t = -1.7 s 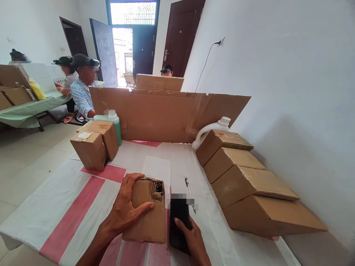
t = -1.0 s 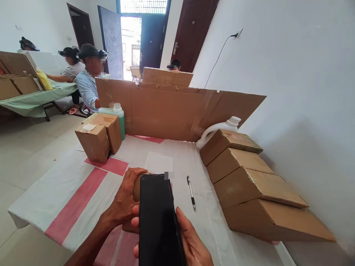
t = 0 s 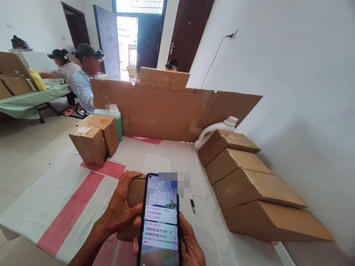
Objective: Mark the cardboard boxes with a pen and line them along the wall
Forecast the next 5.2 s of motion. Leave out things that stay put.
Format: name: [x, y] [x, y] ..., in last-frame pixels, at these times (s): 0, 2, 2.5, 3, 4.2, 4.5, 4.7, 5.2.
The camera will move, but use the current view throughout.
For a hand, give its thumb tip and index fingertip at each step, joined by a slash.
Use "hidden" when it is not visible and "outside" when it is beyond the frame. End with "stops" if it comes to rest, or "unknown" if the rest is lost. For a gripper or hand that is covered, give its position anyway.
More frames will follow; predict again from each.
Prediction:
plain brown cardboard box: [133, 203] [144, 205] [131, 199] [202, 227] hidden hidden hidden [288, 257]
black smartphone: [161, 220] [177, 212] stops
narrow brown cardboard box: [88, 146] [88, 146] [88, 146] [88, 146] [88, 146] [88, 146] [104, 151] [139, 183]
left hand: [144, 200]/[142, 177] [116, 201]/[122, 192] [101, 208]/[105, 187] [175, 244]/[174, 212] [117, 171]/[100, 158] [67, 146]/[82, 143] [91, 166]/[99, 161] [147, 228]/[146, 196]
right hand: [174, 222]/[158, 204] [152, 228]/[153, 206] [171, 220]/[157, 204] [241, 256]/[228, 234] unknown

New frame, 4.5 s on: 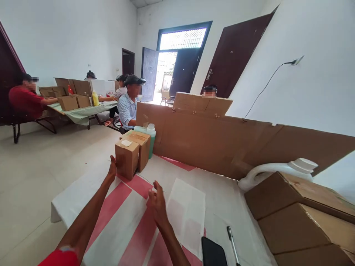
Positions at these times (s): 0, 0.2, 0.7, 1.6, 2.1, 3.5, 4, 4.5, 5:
narrow brown cardboard box: [127, 158] [138, 166] [172, 212] [180, 214] [174, 233] outside outside outside outside
black and clear pen: [233, 245] [233, 245] [233, 245] [233, 245] [233, 245] [233, 245] [236, 246] outside outside
left hand: [112, 154]/[121, 153] [126, 177]/[131, 173] outside/[179, 232] [154, 199]/[154, 191] [152, 224]/[142, 240] [195, 239]/[194, 212] [200, 252]/[194, 220] outside/[188, 215] outside/[187, 218]
right hand: [151, 190]/[154, 182] [139, 176]/[144, 169] [189, 221]/[181, 222] [221, 239]/[217, 224] [198, 216]/[203, 207] [201, 242]/[206, 229] [236, 255]/[245, 265] [234, 252]/[228, 251] [239, 251]/[231, 253]

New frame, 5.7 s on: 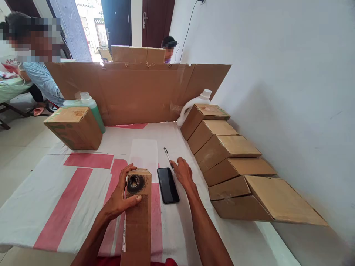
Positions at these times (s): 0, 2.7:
narrow brown cardboard box: [138, 218] [142, 207]
left hand: [141, 195]/[135, 168] [136, 186]/[132, 167]
right hand: [172, 164]/[175, 167] [181, 175]/[166, 177]

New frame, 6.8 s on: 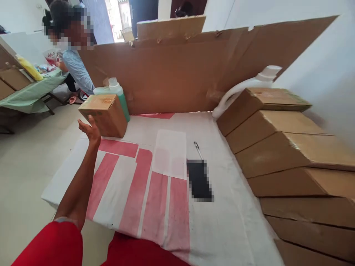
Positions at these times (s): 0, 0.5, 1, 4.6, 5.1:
cardboard box with green print: [104, 115] [104, 115] [122, 128] [161, 202] [161, 199]
left hand: [90, 113]/[78, 118] [77, 107]/[86, 110] [100, 123]/[107, 129] unknown

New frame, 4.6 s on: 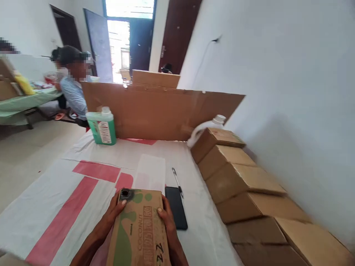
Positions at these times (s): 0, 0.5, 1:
cardboard box with green print: [139, 231] [140, 225] [149, 224]
right hand: [162, 206]/[159, 192] [181, 203]/[180, 194] [180, 180]/[182, 184]

